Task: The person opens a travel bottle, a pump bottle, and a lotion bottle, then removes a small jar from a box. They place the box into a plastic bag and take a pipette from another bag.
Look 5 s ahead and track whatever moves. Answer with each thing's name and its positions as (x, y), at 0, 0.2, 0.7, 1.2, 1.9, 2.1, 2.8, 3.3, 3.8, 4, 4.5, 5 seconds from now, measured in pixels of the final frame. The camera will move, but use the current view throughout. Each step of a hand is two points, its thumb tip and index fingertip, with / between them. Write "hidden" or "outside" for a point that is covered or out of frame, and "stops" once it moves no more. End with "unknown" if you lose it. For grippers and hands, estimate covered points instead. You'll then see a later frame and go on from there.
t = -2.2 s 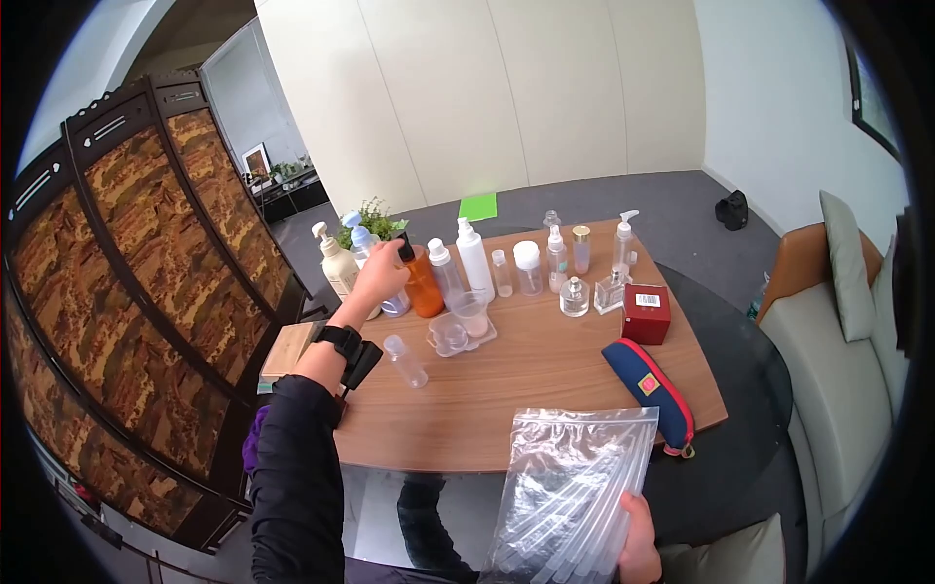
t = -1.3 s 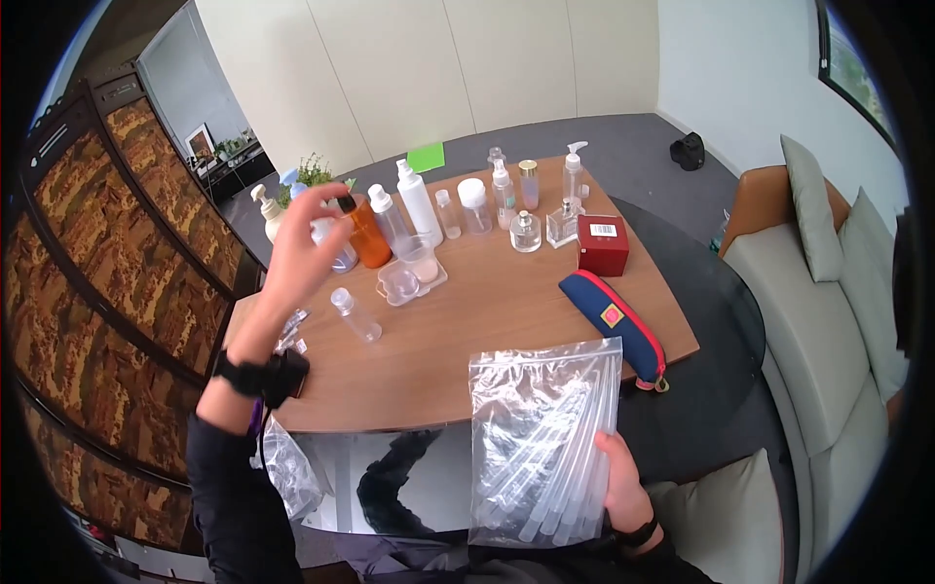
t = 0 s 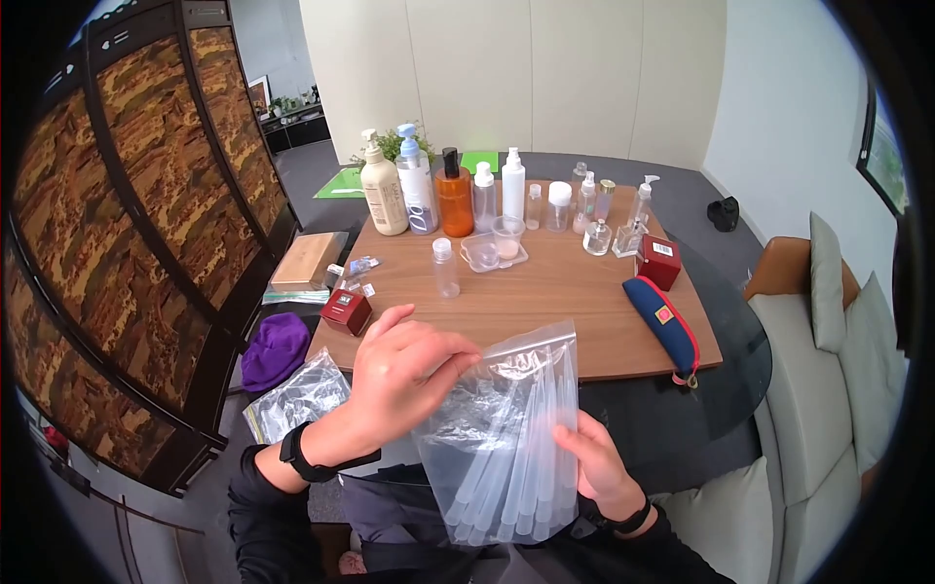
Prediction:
clear zip bag of pipettes: (504, 438) (508, 438) (521, 441) (513, 502) (544, 534) (561, 538) (568, 508) (582, 468) (564, 425) (535, 414) (517, 424) (519, 416)
left hand: (470, 361)/(463, 354) (476, 362)/(464, 351) (479, 377)/(470, 372) (506, 449)/(539, 420) (519, 499)/(544, 482) (520, 515)/(554, 500) (477, 572)/(490, 573) (484, 536)/(436, 454) (475, 460)/(484, 438) (460, 435)/(458, 423) (458, 425)/(449, 406) (454, 417)/(451, 394)
right hand: (557, 429)/(537, 416) (560, 429)/(541, 417) (562, 439)/(540, 421) (655, 421)/(526, 452) (570, 472)/(580, 490) (567, 491)/(585, 507) (617, 425)/(639, 449) (655, 396)/(663, 426) (632, 354)/(647, 376) (621, 362)/(636, 380) (593, 414)/(597, 394) (563, 440)/(544, 410)

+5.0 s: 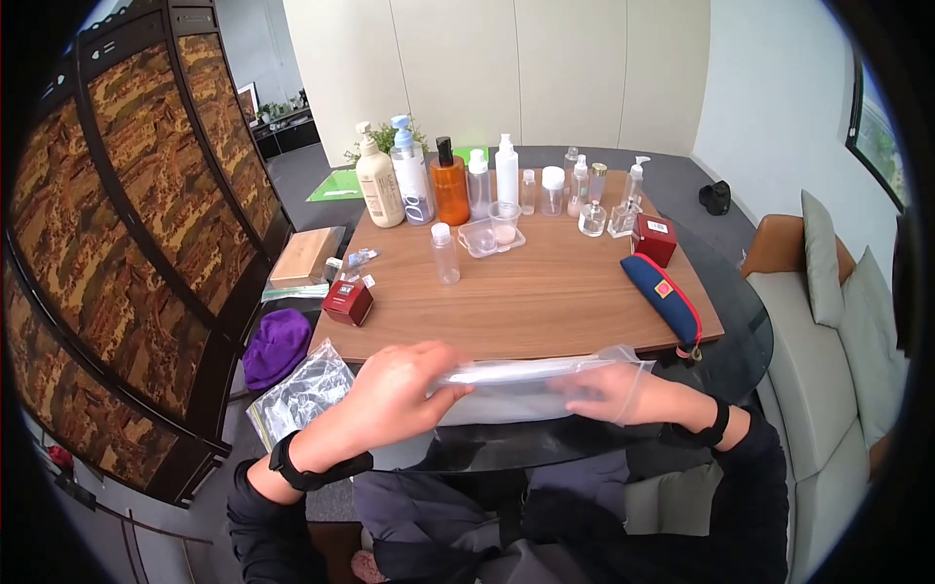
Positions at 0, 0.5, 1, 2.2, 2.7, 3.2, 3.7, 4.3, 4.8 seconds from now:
clear zip bag of pipettes: (529, 388) (527, 394) (506, 391) (516, 376) (520, 356) (503, 319) (449, 307) (500, 341) (454, 365)
translucent plastic pipette: hidden hidden hidden hidden (577, 358) (572, 320) (587, 295) (509, 373) (467, 383)
left hand: (465, 391)/(460, 368) (466, 396)/(463, 373) (439, 386)/(430, 361) (466, 364)/(460, 364) (444, 340)/(446, 349) (417, 322)/(428, 335) (400, 317)/(412, 319) (443, 328)/(470, 320) (399, 357)/(417, 358)
right hand: (574, 412)/(552, 384) (572, 413)/(557, 400) (571, 413)/(559, 395) (580, 388)/(561, 375) (609, 358)/(601, 344) (663, 287)/(648, 293) (646, 285)/(628, 302) (565, 330)/(548, 336) (530, 343)/(517, 351)

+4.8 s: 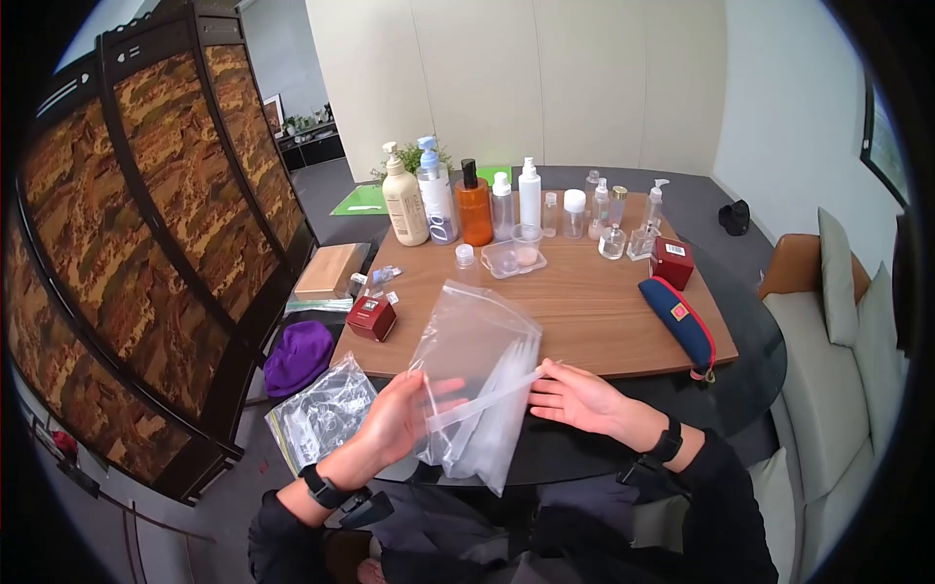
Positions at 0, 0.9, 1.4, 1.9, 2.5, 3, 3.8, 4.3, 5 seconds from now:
clear zip bag of pipettes: (473, 383) (425, 326) (441, 318) stops
translucent plastic pipette: (485, 400) (518, 348) (532, 342) (552, 327) (613, 301) (613, 311) (593, 306) (600, 315) (603, 310)
left hand: (420, 373)/(438, 374) (389, 324)/(416, 323) (408, 321)/(404, 311) (521, 350)/(520, 316) (572, 312)/(566, 299) (579, 324)/(551, 337) (552, 320)/(540, 309) (558, 316)/(533, 347) (547, 351)/(546, 321)
right hand: (548, 363)/(535, 370) (573, 314)/(562, 323) (585, 309)/(573, 314) (610, 295)/(597, 290) (636, 279)/(608, 297) (642, 285)/(622, 302) (634, 290)/(618, 301) (630, 312)/(612, 312) (628, 280)/(612, 290)

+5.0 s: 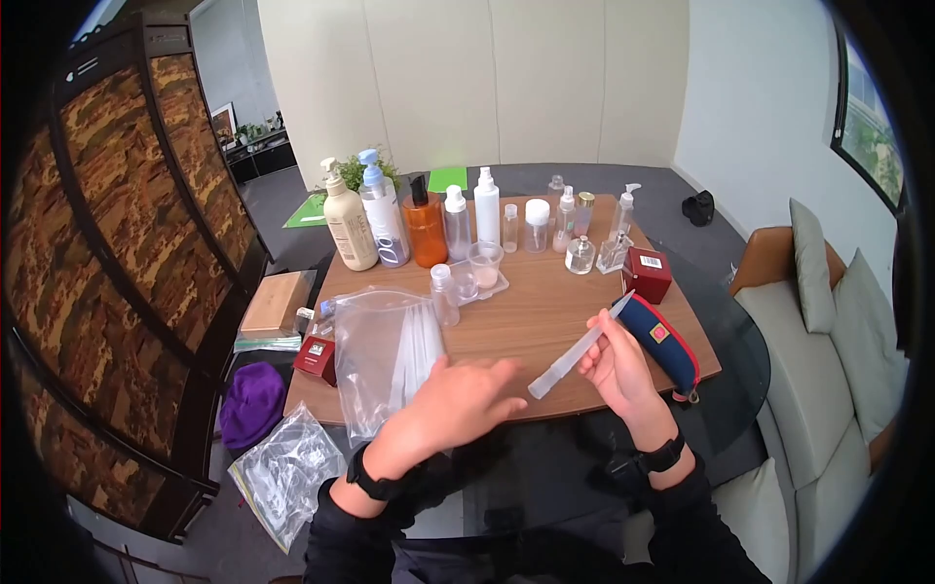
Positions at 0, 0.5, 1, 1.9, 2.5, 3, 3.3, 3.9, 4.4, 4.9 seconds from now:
clear zip bag of pipettes: (389, 356) (389, 356) (389, 356) (391, 357) (378, 367) (414, 425) (430, 457) (409, 451) (423, 462) (455, 457)
translucent plastic pipette: (579, 349) (576, 350) (587, 364) (567, 373) (570, 369) (586, 347) (504, 439) hidden hidden hidden
left hand: (517, 405)/(513, 369) (519, 494)/(523, 440) (380, 435)/(377, 399) (388, 296)/(386, 268) (344, 278)/(354, 266) (357, 448)/(404, 432) (405, 512)/(458, 512) (445, 529)/(472, 525) (430, 535)/(458, 535) (354, 511)/(350, 504)
right hand: (606, 314)/(587, 326) (601, 313)/(588, 328) (587, 331)/(573, 351) (564, 346)/(540, 347) (568, 341)/(544, 343) (594, 338)/(571, 329) (587, 435)/(554, 420) (491, 447)/(495, 445) (500, 461)/(501, 438) (554, 452)/(573, 427)

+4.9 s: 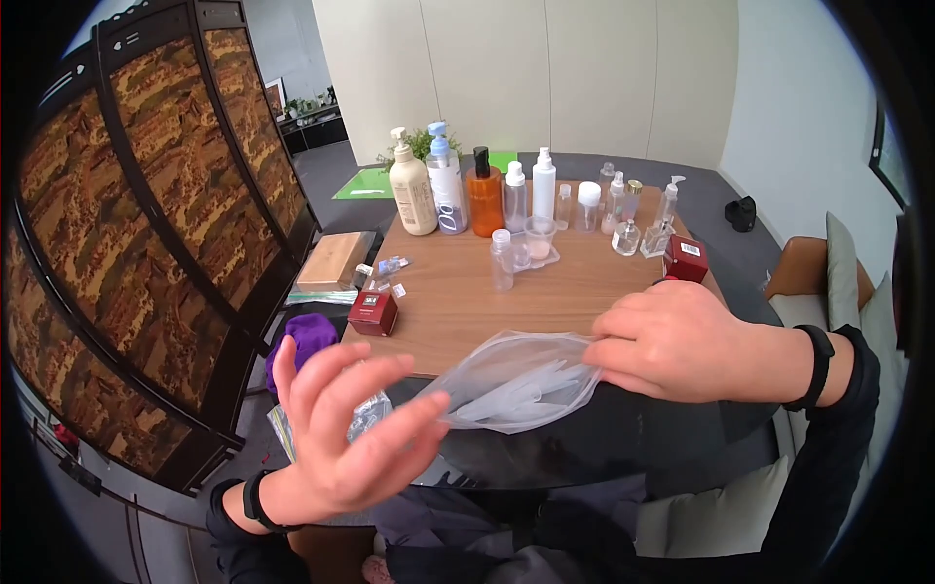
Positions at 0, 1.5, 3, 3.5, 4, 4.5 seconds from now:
clear zip bag of pipettes: (514, 384) (542, 444) (541, 434) (536, 441) (539, 444) (546, 448)
left hand: (421, 424)/(428, 404) (487, 488)/(466, 463) (529, 473)/(509, 467) (518, 475)/(504, 465) (501, 475)/(497, 472) (504, 482)/(494, 481)
right hand: (603, 381)/(620, 359) (632, 398)/(633, 377) (577, 444)/(583, 437) (576, 455)/(576, 440) (588, 446)/(597, 442) (592, 454)/(595, 441)

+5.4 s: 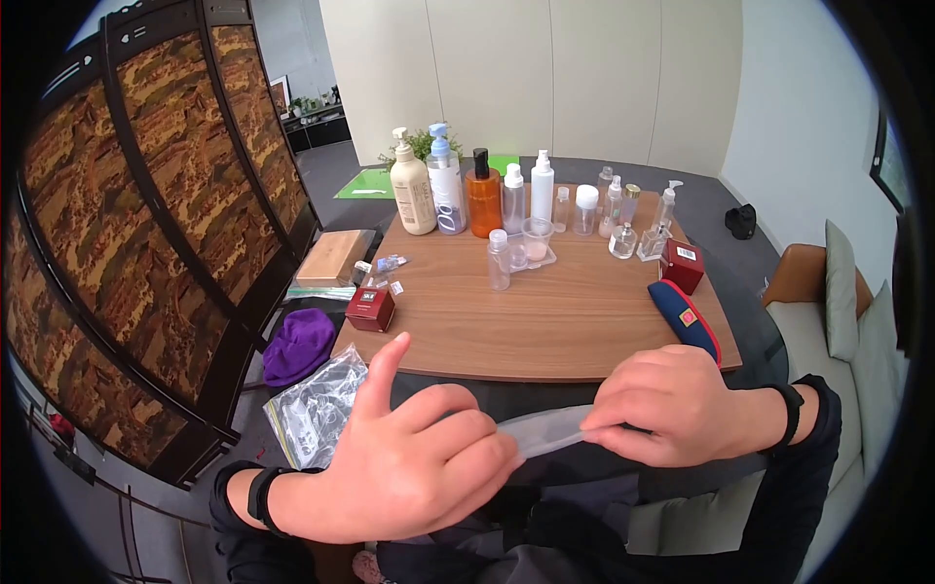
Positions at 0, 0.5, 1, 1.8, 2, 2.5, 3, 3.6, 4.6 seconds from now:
clear zip bag of pipettes: (544, 432) (542, 433) (546, 435) (562, 420) (543, 415) (508, 410) (482, 406) (481, 371) (543, 389)
left hand: (496, 461)/(497, 450) (497, 461)/(507, 449) (492, 461)/(501, 452) (520, 435)/(519, 420) (495, 413)/(494, 408) (462, 404)/(467, 376) (430, 418)/(426, 388) (424, 377)/(430, 370) (482, 448)/(487, 428)
right hand: (594, 433)/(597, 424) (584, 444)/(585, 429) (589, 436)/(593, 421) (596, 413)/(606, 406) (589, 400)/(591, 387) (553, 393)/(539, 378) (547, 396)/(531, 376) (539, 403)/(526, 396) (589, 395)/(576, 376)

